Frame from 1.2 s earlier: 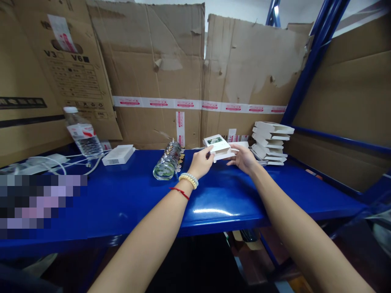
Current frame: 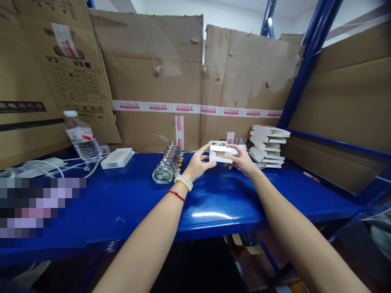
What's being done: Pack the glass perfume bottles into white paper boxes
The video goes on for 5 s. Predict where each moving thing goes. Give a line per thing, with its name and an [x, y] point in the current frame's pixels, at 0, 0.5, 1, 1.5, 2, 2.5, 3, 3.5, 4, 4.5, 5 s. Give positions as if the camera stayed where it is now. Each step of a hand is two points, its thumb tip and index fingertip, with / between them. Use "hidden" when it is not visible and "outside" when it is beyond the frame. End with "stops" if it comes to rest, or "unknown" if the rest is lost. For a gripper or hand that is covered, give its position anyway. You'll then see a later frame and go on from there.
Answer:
white perfume box with green picture: [221, 152] [220, 149] [219, 144] [218, 143] [218, 143] [219, 142] [219, 143] [220, 142] [220, 143] [218, 144] [212, 155]
left hand: [216, 164]/[213, 145] [217, 159]/[213, 154] [214, 152]/[208, 148] [213, 150]/[207, 148] [212, 149]/[206, 151] [219, 157]/[212, 147] [216, 158]/[211, 151] [217, 157]/[212, 150] [216, 157]/[212, 150] [212, 152]/[207, 148] [205, 167]/[204, 158]
right hand: [224, 157]/[226, 147] [230, 149]/[228, 146] [225, 153]/[228, 145] [226, 153]/[227, 145] [224, 152]/[226, 145] [224, 159]/[228, 146] [223, 158]/[228, 147] [223, 158]/[229, 149] [223, 155]/[227, 148] [224, 153]/[226, 149] [246, 153]/[247, 150]

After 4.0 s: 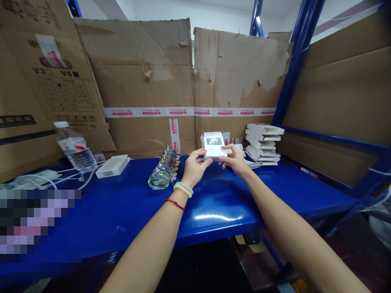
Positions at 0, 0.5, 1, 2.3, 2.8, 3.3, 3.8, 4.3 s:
white perfume box with green picture: [214, 145] [213, 146] [208, 157] [203, 158] [205, 157] [204, 157] [202, 158] [197, 157]
white cardboard box insert: hidden [238, 151] [233, 154] [235, 151] [236, 151] [234, 150] [236, 143] [231, 143]
left hand: [212, 159]/[207, 152] [208, 154]/[202, 151] [203, 169]/[200, 161] [207, 166]/[193, 145] [210, 157]/[208, 157] [216, 158]/[211, 154] [212, 164]/[211, 156] [201, 161]/[206, 149]
right hand: [218, 158]/[223, 150] [219, 155]/[221, 150] [242, 153]/[243, 149] [251, 160]/[253, 150] [251, 158]/[251, 148] [240, 158]/[242, 152] [247, 148]/[250, 145] [242, 152]/[244, 148]

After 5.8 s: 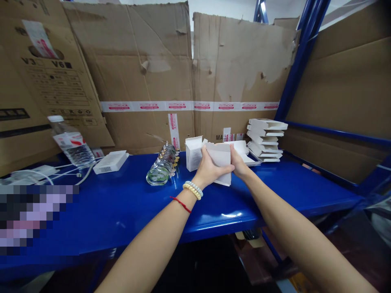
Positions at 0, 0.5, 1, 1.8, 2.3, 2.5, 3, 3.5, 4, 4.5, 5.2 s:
white perfume box with green picture: [194, 155] [194, 155] [194, 155] [194, 155] [194, 155] [194, 155] [194, 155] [194, 155] [195, 151] [196, 152] [210, 154]
white cardboard box insert: [220, 161] [218, 162] [218, 160] [215, 157] [208, 149] [208, 149] [216, 150] [215, 150] [237, 143] stops
left hand: [234, 168]/[212, 145] [230, 167]/[211, 151] [227, 164]/[210, 147] [227, 162]/[206, 143] [223, 154]/[192, 134] [220, 153]/[192, 135] [211, 150]/[204, 143] [223, 156]/[211, 144] [198, 154]/[183, 140] [195, 157]/[183, 142] [210, 161]/[214, 145]
right hand: [227, 143]/[215, 150] [229, 145]/[210, 148] [227, 145]/[211, 145] [231, 144]/[214, 144] [219, 158]/[213, 144] [218, 158]/[212, 144] [224, 151]/[221, 143] [212, 167]/[214, 142] [236, 138]/[233, 135] [235, 148]/[230, 136] [233, 145]/[237, 135]

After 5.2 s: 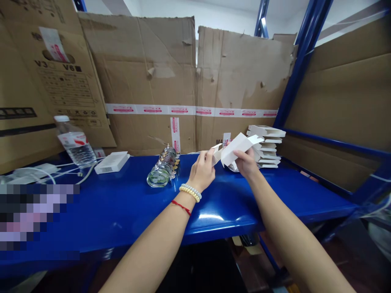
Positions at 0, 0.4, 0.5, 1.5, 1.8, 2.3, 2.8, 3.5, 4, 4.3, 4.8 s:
white cardboard box insert: [237, 150] [235, 147] [234, 147] [234, 146] [233, 147] [231, 147] [229, 148] [219, 153] [212, 154] stops
left hand: [210, 165]/[214, 149] [213, 170]/[215, 154] [213, 170]/[213, 155] [216, 172]/[214, 156] [216, 172]/[213, 157] [216, 172]/[213, 157] [215, 171]/[211, 156] [214, 168]/[207, 154] [212, 164]/[203, 152] [210, 165]/[204, 152] [209, 166]/[204, 154]
right hand: [233, 150]/[237, 141] [224, 151]/[238, 143] [223, 152]/[237, 143] [224, 152]/[236, 142] [223, 152]/[236, 142] [221, 155]/[235, 143] [219, 155]/[234, 144] [218, 153]/[222, 145] [214, 163]/[214, 157] [212, 164]/[211, 157] [214, 164]/[211, 154]

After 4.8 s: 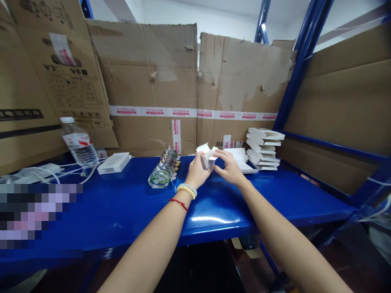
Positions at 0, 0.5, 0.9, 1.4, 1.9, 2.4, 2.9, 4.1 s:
white perfume box with green picture: [207, 159] [206, 164] [208, 164] [211, 161] [209, 158] [212, 161] [218, 157] [113, 156]
left hand: [210, 168]/[205, 156] [211, 171]/[205, 158] [212, 175]/[203, 156] [208, 156]/[200, 153] [208, 161]/[200, 153] [209, 174]/[206, 159] [216, 167]/[203, 146] [124, 161]/[103, 162]
right hand: [214, 166]/[211, 156] [211, 168]/[212, 157] [219, 163]/[224, 145] [218, 156]/[215, 153] [218, 174]/[213, 157] [220, 174]/[220, 173] [222, 168]/[221, 157] [221, 155]/[219, 156]

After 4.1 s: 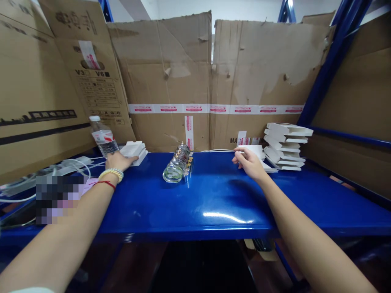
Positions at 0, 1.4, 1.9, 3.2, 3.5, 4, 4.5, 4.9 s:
white cardboard box insert: [253, 153] [252, 151] [223, 140] [227, 160] [220, 150] [223, 154] [224, 148] [225, 148]
left hand: [141, 155]/[123, 155] [233, 172]/[232, 169] [219, 150]/[219, 149] [216, 154]/[215, 156] [210, 150]/[210, 153] [217, 155]/[212, 149] [214, 148]/[215, 153] [215, 151]/[213, 153]
right hand: [235, 152]/[233, 152] [245, 158]/[246, 164] [217, 167]/[215, 166] [237, 156]/[237, 153] [246, 152]/[237, 151] [248, 151]/[240, 152] [257, 140]/[241, 147] [252, 141]/[246, 148]

